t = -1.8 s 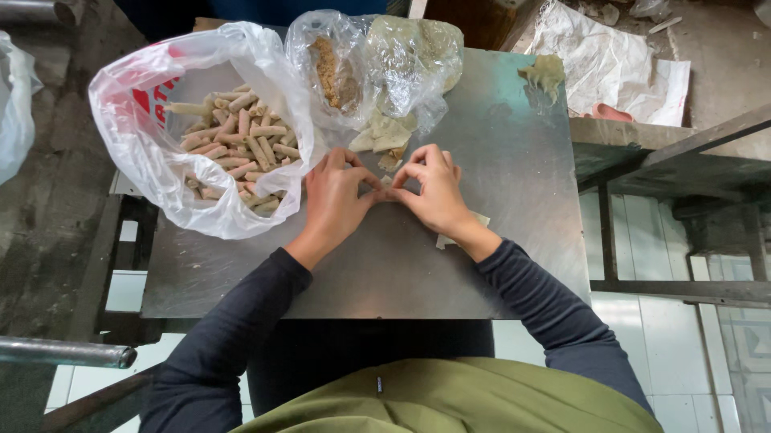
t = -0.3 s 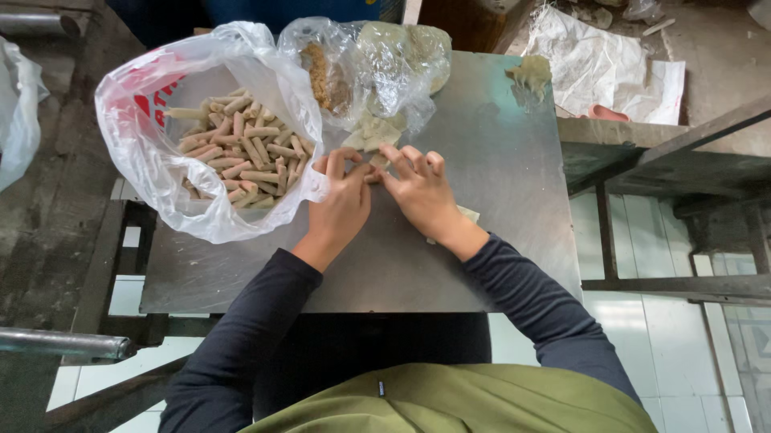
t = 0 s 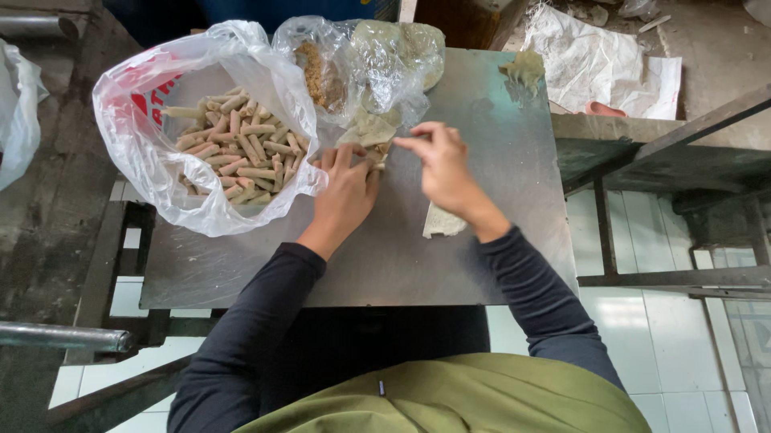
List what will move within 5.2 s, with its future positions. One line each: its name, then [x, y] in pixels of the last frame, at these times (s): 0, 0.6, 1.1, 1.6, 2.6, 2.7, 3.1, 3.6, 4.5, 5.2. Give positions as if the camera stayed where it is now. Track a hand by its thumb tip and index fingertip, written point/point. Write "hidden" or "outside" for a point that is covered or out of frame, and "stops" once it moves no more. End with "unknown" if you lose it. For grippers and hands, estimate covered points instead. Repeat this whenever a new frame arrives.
fan-shaped pastry wrapper: [443, 220] [428, 181] [378, 196] [378, 196] [382, 200] [382, 200] [369, 207] stops
small clear plastic spoon: hidden hidden hidden hidden hidden hidden [331, 61] [405, 116] [390, 208] hidden
left hand: [372, 179]/[369, 170] [243, 160]/[211, 118] [363, 219]/[344, 211] [370, 209]/[360, 206] [386, 221]/[384, 191] [388, 222]/[382, 205] [348, 217]/[348, 200] [351, 217]/[339, 196] [344, 220]/[344, 200] [346, 223]/[356, 192]
right hand: [418, 169]/[396, 146] [441, 173]/[438, 171] [337, 86]/[328, 78] [309, 68]/[303, 65] [327, 51]/[319, 43] [326, 50]/[319, 46] [342, 45]/[331, 47] [442, 118]/[428, 119] [428, 208]/[418, 206] [356, 92]/[337, 51]

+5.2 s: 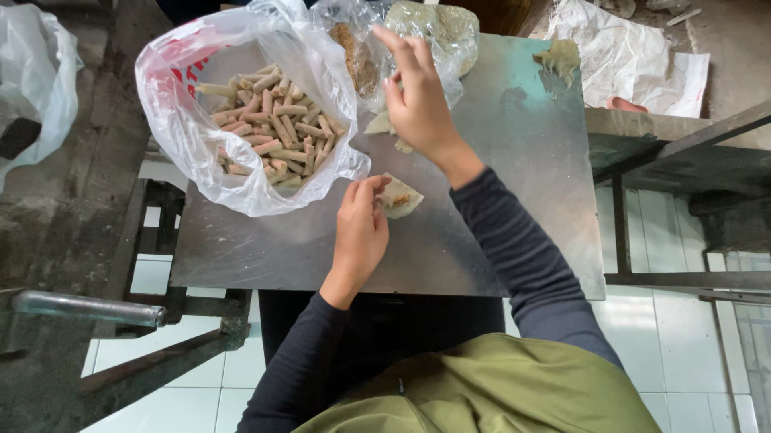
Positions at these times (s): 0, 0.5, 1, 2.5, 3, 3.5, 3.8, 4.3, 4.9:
fan-shaped pastry wrapper: [400, 197] [399, 196] [398, 194] [397, 195] [392, 193] [390, 188] [393, 195] [389, 186] [389, 184]
left hand: [373, 210]/[384, 179] [384, 205]/[385, 178] [389, 209]/[387, 206] [381, 216]/[392, 200] [379, 213]/[385, 205] [383, 201]/[382, 201] [384, 193]/[385, 183] [382, 197]/[377, 196] [383, 190]/[376, 188]
right hand: [391, 75]/[376, 30] [419, 201]/[424, 194] [410, 202]/[416, 188] [420, 198]/[424, 195] [403, 210]/[401, 193] [402, 212]/[396, 200] [397, 197]/[400, 184] [400, 189]/[408, 186] [397, 185]/[405, 179]

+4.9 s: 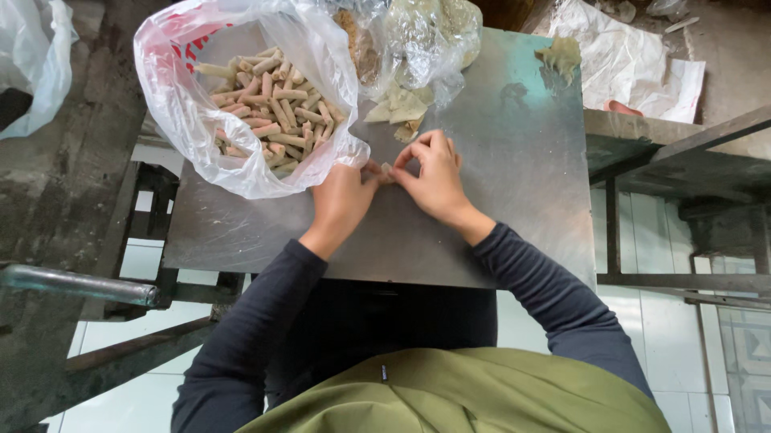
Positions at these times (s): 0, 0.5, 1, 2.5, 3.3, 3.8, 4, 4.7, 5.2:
fan-shaped pastry wrapper: [385, 174] [388, 191] [390, 176] hidden hidden hidden hidden hidden hidden
torn pale pastry wrapper: hidden hidden hidden [455, 93] [465, 171] [462, 170] [462, 170] [462, 170] hidden
pale pastry wrapper piece: hidden hidden hidden hidden hidden hidden hidden [431, 83] [462, 168]
left hand: [380, 180]/[372, 177] [380, 195]/[376, 192] [390, 177]/[373, 166] [375, 149]/[385, 131] [367, 78]/[369, 73] [372, 85]/[387, 67] [375, 86]/[378, 81] [428, 96]/[424, 78] [455, 179]/[444, 153]
right hand: [394, 175]/[402, 170] [398, 191]/[402, 187] [428, 150]/[430, 148] [463, 96]/[472, 90] [465, 158]/[475, 143] [454, 142]/[459, 134] [443, 135]/[448, 125] [442, 83]/[429, 86] [469, 163]/[475, 158]

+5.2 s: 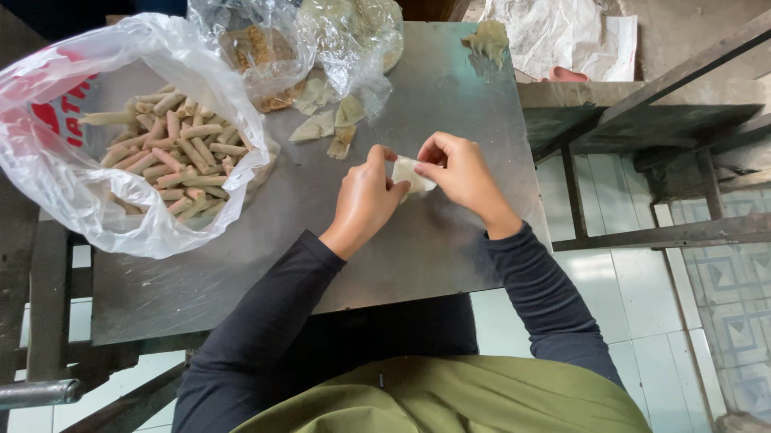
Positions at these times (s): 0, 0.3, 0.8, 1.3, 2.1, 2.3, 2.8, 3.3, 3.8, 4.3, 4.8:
left hand: [405, 186]/[389, 161] [403, 182]/[385, 167] [402, 182]/[390, 172] [399, 195]/[401, 190] [403, 217]/[407, 185] stops
right hand: [416, 167]/[421, 161] [414, 168]/[417, 163] [484, 111]/[455, 78] [476, 104]/[442, 81] [434, 180]/[403, 165] [423, 177]/[402, 155] [431, 179]/[403, 168] [424, 178]/[408, 155] [520, 87]/[493, 55] [472, 155]/[426, 138] [429, 182]/[406, 164]

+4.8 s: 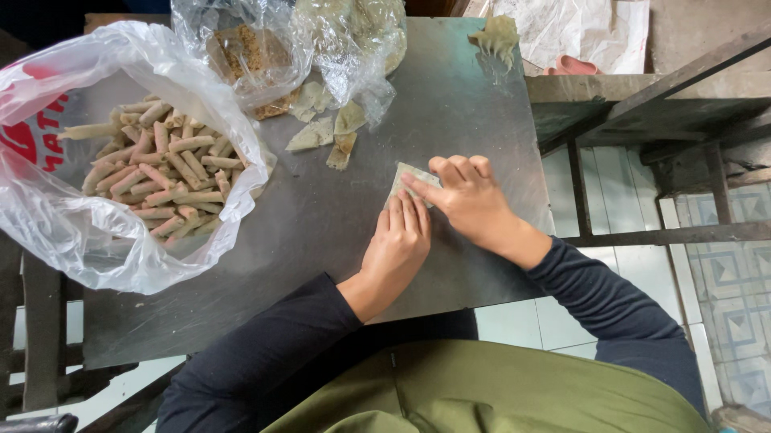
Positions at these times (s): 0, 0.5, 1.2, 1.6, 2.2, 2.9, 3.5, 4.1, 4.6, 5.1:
pale pastry wrapper piece: [413, 184] [411, 185] [415, 194] hidden hidden [407, 199] [415, 188] [414, 190] [414, 192] [409, 197]
small clear plastic spoon: hidden hidden hidden hidden hidden [256, 47] [347, 72] [443, 184] [446, 189] [298, 52]
left hand: [410, 227]/[410, 194] [410, 226]/[411, 195] [410, 205]/[405, 204] [404, 212]/[407, 201] [401, 215]/[405, 206] [398, 203]/[393, 198] [404, 209]/[386, 197] [397, 212]/[378, 201] [396, 212]/[380, 201] [373, 205]/[370, 202]
right hand: [433, 193]/[409, 175] [433, 190]/[404, 170] [268, 55]/[269, 32] [262, 94]/[251, 74] [262, 83]/[259, 61] [269, 34]/[265, 36] [393, 76]/[386, 76] [478, 185]/[471, 180] [498, 188]/[484, 182] [327, 52]/[328, 47]

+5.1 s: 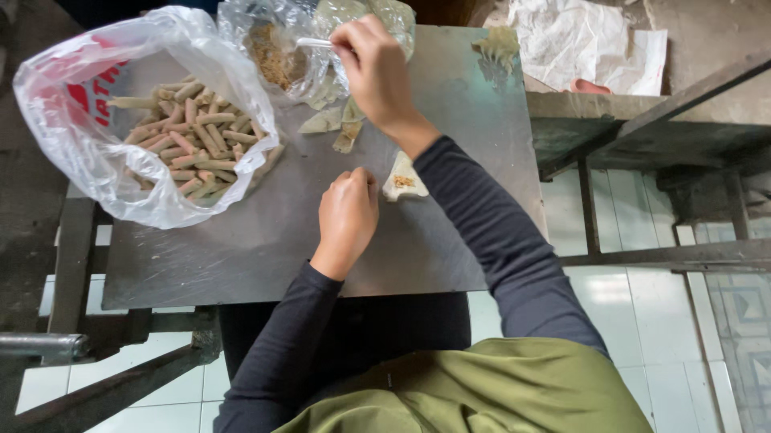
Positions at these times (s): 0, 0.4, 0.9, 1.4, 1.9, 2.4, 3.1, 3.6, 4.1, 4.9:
pale pastry wrapper piece: [404, 180] [404, 180] [407, 175] [410, 169] [406, 169] [403, 172] [402, 168] stops
small clear plastic spoon: [312, 42] [311, 69] stops
left hand: [373, 186]/[370, 183] [374, 196]/[369, 192] [384, 190]/[378, 190] [400, 178]/[400, 173] [403, 204]/[408, 188] [400, 178]/[397, 171] [399, 176]/[392, 172] [398, 171]/[393, 176] [399, 178]/[391, 184] [399, 162]/[391, 159]
right hand: [337, 42]/[338, 36] [428, 112]/[411, 100] [425, 175]/[435, 171] [414, 178]/[424, 162] [421, 187]/[412, 179] [413, 177]/[413, 168] [410, 174]/[414, 166] [407, 175]/[411, 169] [410, 176]/[412, 169] [403, 160]/[410, 155]

